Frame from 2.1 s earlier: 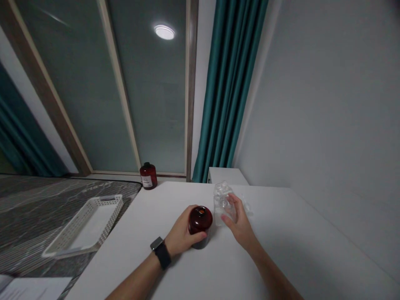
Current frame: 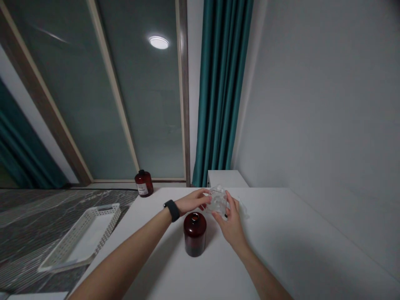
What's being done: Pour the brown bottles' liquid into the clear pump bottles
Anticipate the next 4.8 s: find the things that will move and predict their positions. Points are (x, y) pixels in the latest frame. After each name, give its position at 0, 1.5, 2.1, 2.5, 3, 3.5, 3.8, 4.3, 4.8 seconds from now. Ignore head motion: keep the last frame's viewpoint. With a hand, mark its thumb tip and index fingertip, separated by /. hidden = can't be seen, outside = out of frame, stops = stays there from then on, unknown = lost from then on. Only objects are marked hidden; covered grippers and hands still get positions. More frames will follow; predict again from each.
clear square pump bottle: (217, 203) (196, 199) stops
left hand: (213, 198)/(214, 196) (187, 209)/(186, 192) (184, 213)/(184, 194) (184, 213)/(186, 197) stops
right hand: (215, 210)/(225, 191) (205, 209)/(204, 194) (205, 213)/(206, 198) (205, 215)/(206, 198) (206, 215)/(206, 198) stops

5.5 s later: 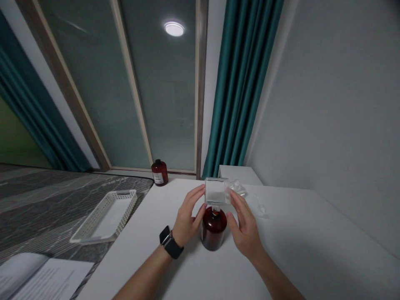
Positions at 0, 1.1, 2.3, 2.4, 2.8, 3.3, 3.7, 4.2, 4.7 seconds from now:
left hand: (204, 205)/(207, 190) (202, 205)/(207, 191) (203, 209)/(207, 194) (203, 211)/(207, 195) (201, 214)/(207, 196) (200, 212)/(207, 197) (201, 208)/(209, 198) (202, 210)/(208, 199) (202, 213)/(208, 201)

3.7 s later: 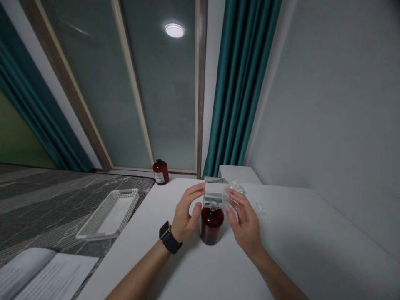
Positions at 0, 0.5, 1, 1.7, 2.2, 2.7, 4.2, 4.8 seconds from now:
clear square pump bottle: (216, 193) (215, 193) (215, 194) (216, 194) (215, 188) (214, 189) (215, 184) (216, 186)
left hand: (199, 203)/(206, 194) (200, 206)/(205, 195) (200, 208)/(205, 197) (200, 208)/(206, 196) (198, 194)/(207, 185) (203, 194)/(208, 184) (208, 210)/(207, 180) (203, 204)/(207, 182)
right hand: (229, 208)/(228, 196) (228, 209)/(227, 197) (227, 209)/(231, 192) (228, 209)/(230, 189) (226, 196)/(226, 179) (225, 192)/(224, 180) (224, 190)/(225, 177) (226, 194)/(227, 178)

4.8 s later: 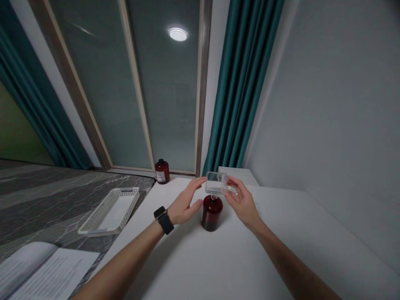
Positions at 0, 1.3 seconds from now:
left hand: (204, 200)/(208, 180) (202, 209)/(208, 187)

